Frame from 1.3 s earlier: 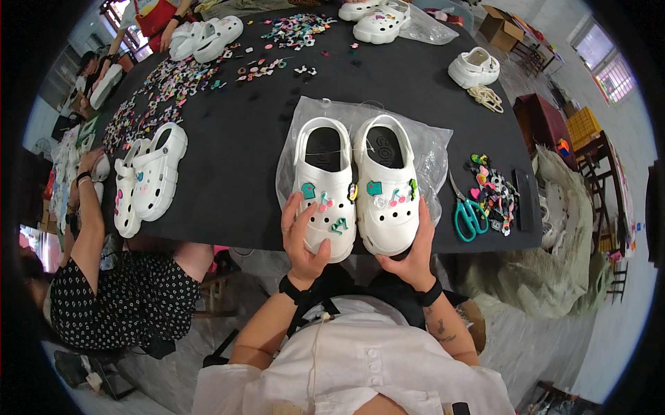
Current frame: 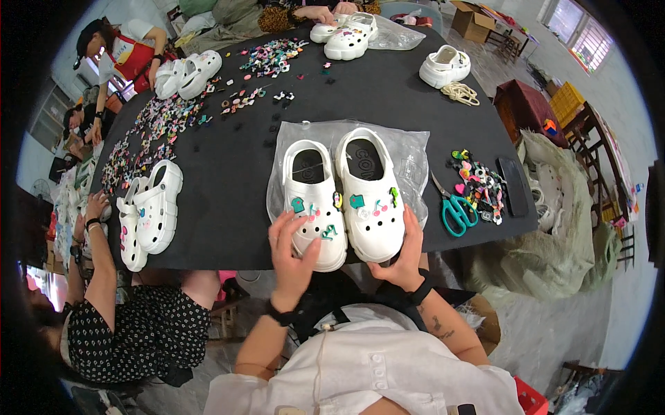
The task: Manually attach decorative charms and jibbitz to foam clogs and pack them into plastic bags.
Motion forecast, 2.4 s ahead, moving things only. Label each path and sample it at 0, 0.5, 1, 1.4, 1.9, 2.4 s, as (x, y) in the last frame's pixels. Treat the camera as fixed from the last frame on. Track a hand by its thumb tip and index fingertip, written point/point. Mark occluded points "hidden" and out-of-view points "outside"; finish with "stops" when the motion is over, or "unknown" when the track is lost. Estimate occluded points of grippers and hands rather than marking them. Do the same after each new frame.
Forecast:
teal-handled scissors: (453, 207) (453, 207) (453, 207) (448, 204) (430, 220) (371, 226)
left hand: (314, 242)/(302, 220) (318, 147)/(318, 142) (306, 126)/(312, 131) (317, 161)/(300, 167) (308, 208)/(312, 217) (310, 221)/(320, 233)
right hand: (372, 258)/(409, 211) (369, 257)/(406, 208) (377, 258)/(408, 209) (453, 223)/(461, 202) (445, 235)/(424, 207) (401, 222)/(361, 225)

